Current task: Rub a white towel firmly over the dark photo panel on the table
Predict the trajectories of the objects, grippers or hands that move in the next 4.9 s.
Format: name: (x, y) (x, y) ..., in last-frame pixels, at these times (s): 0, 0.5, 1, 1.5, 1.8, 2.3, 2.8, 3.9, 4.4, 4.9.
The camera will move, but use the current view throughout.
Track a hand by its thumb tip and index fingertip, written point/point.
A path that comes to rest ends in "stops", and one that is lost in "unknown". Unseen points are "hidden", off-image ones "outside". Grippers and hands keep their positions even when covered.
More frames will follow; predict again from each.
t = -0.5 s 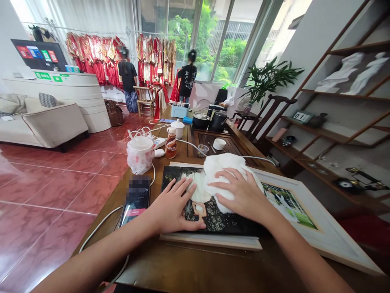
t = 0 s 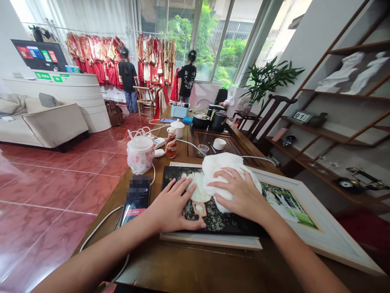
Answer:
white towel: (228, 178) (227, 178) (226, 180) (227, 179) (228, 181) (230, 186) (229, 185) (229, 185) (229, 182) (239, 195)
right hand: (216, 195)/(208, 189) (216, 192)/(208, 186) (215, 197)/(206, 189) (215, 196)/(208, 191) (217, 198)/(210, 193) (221, 205)/(215, 201) (217, 201)/(208, 195) (217, 203)/(209, 197) (214, 198)/(206, 191) (222, 212)/(213, 203)

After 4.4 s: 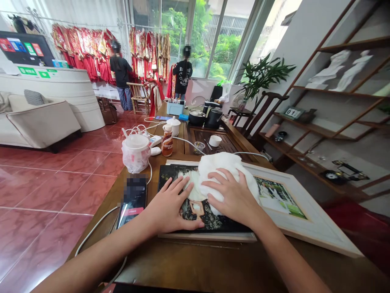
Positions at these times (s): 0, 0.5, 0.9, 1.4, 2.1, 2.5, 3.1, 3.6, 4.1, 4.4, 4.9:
white towel: (225, 178) (235, 191) (230, 187) (227, 179) (225, 178) (233, 189) (235, 191) (234, 191) (227, 180) (234, 191) (236, 194)
right hand: (210, 194)/(203, 187) (219, 208)/(210, 199) (215, 203)/(208, 197) (211, 193)/(203, 186) (210, 194)/(203, 187) (217, 205)/(209, 197) (218, 207)/(210, 199) (217, 208)/(209, 200) (209, 193)/(202, 187) (217, 207)/(209, 200) (216, 207)/(208, 200)

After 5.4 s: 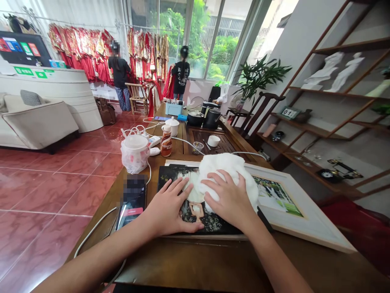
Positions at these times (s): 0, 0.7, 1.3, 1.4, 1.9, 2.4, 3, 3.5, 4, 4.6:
white towel: (225, 179) (227, 181) (230, 189) (231, 192) (234, 179) (228, 178) (228, 179) (226, 181) (223, 184) (228, 176)
right hand: (207, 190)/(201, 185) (209, 194)/(202, 187) (215, 212)/(206, 203) (216, 218)/(208, 209) (218, 193)/(210, 183) (213, 194)/(204, 184) (212, 195)/(202, 187) (212, 197)/(201, 192) (213, 201)/(199, 196) (217, 194)/(204, 188)

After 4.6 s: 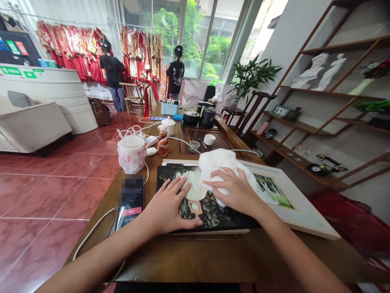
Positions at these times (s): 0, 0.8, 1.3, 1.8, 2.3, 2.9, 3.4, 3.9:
white towel: (224, 173) (223, 172) (208, 189) (226, 176) (221, 178) (213, 187) (212, 186) (214, 192)
right hand: (214, 191)/(201, 186) (216, 194)/(210, 167) (202, 216)/(191, 185) (219, 192)/(213, 173) (215, 198)/(206, 183) (203, 212)/(194, 195) (201, 209)/(194, 194) (214, 216)/(200, 202)

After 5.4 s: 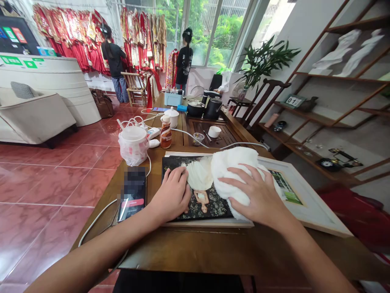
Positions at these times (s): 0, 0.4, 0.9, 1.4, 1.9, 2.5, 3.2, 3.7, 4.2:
white towel: (241, 179) (217, 184) (234, 178) (232, 189) (226, 196) (220, 200) (223, 198) (228, 199) (223, 198)
right hand: (230, 196)/(220, 181) (194, 201)/(192, 182) (218, 191)/(213, 177) (218, 212)/(207, 197) (222, 222)/(207, 208) (211, 232)/(197, 215) (217, 229)/(201, 213) (226, 232)/(209, 214) (213, 232)/(197, 212)

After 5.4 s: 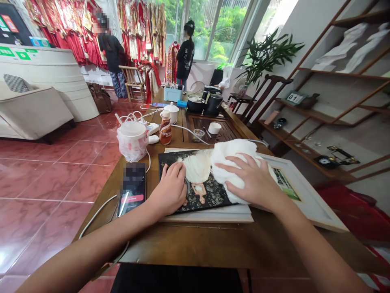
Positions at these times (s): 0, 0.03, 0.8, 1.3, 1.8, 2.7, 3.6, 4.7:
white towel: (240, 168) (238, 167) (233, 161) (222, 172) (219, 179) (229, 167) (235, 164) (241, 165)
right hand: (227, 181)/(217, 166) (225, 180)/(215, 165) (223, 173)/(214, 160) (218, 189)/(204, 176) (211, 202)/(195, 186) (221, 182)/(213, 172) (220, 174)/(217, 164) (224, 177)/(221, 161)

